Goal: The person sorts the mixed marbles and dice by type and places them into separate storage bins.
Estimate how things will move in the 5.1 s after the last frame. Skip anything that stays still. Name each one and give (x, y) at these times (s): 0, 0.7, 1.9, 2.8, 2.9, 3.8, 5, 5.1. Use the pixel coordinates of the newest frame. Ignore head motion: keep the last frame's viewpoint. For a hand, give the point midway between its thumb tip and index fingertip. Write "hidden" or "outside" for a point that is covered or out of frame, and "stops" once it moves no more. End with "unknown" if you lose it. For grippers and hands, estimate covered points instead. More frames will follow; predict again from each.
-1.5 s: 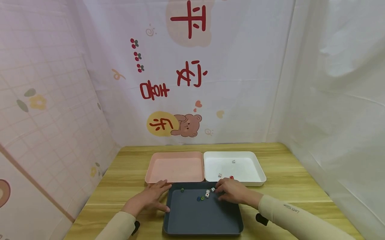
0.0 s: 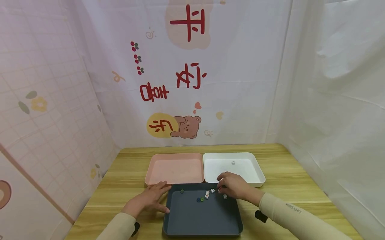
red die: hidden (233, 175) (241, 178) stops
right hand: (219, 191) (234, 177) (241, 170) (234, 173) (233, 174) (226, 179) (212, 188) (211, 189)

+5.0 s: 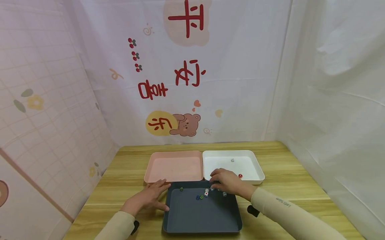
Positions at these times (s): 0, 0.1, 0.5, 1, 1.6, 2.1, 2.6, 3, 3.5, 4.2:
white die: (206, 194) (206, 194) (206, 194) (206, 194) (206, 194) (206, 195) (205, 194) (207, 186) (212, 182) (220, 174)
right hand: (211, 187) (211, 187) (207, 192) (205, 193) (205, 195) (206, 196) (205, 195) (208, 187) (212, 183) (221, 176)

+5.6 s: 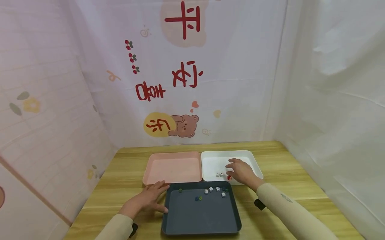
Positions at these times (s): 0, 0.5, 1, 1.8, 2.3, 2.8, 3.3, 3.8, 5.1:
right hand: (228, 172) (229, 178) (230, 186) stops

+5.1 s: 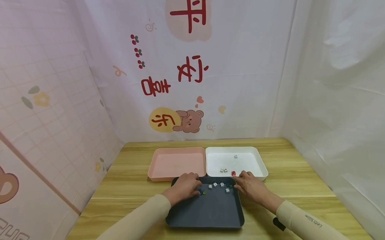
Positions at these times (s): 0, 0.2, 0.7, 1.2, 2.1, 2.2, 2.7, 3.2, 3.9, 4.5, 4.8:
blue marble: (200, 193) (200, 193) (200, 192) (198, 190) (186, 179) (184, 177) (173, 172) hidden hidden hidden hidden
left hand: (201, 192) (201, 193) (202, 194) (199, 192) (188, 183) (187, 181) (177, 174) (169, 170) stops
right hand: (234, 183) (234, 183) (234, 183) (235, 183) (234, 183) (235, 183) (235, 183) (243, 170) (247, 166) stops

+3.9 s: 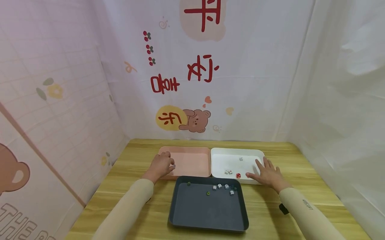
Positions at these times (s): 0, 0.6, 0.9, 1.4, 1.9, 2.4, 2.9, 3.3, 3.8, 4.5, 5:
left hand: (174, 169) (177, 168) (177, 167) (178, 168) (176, 165) (180, 167) (184, 172) (189, 176) (196, 179) (209, 184) (210, 189)

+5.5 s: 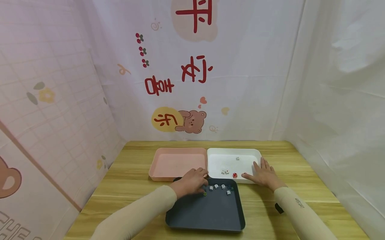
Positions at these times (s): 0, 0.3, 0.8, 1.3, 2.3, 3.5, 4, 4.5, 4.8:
green marble: (205, 194) (205, 193) (204, 192) (201, 189) (196, 184) (178, 170) (165, 164) (164, 160) (168, 166)
left hand: (206, 192) (207, 193) (206, 195) (205, 197) (197, 187) (180, 173) (167, 166) (165, 163) (167, 159)

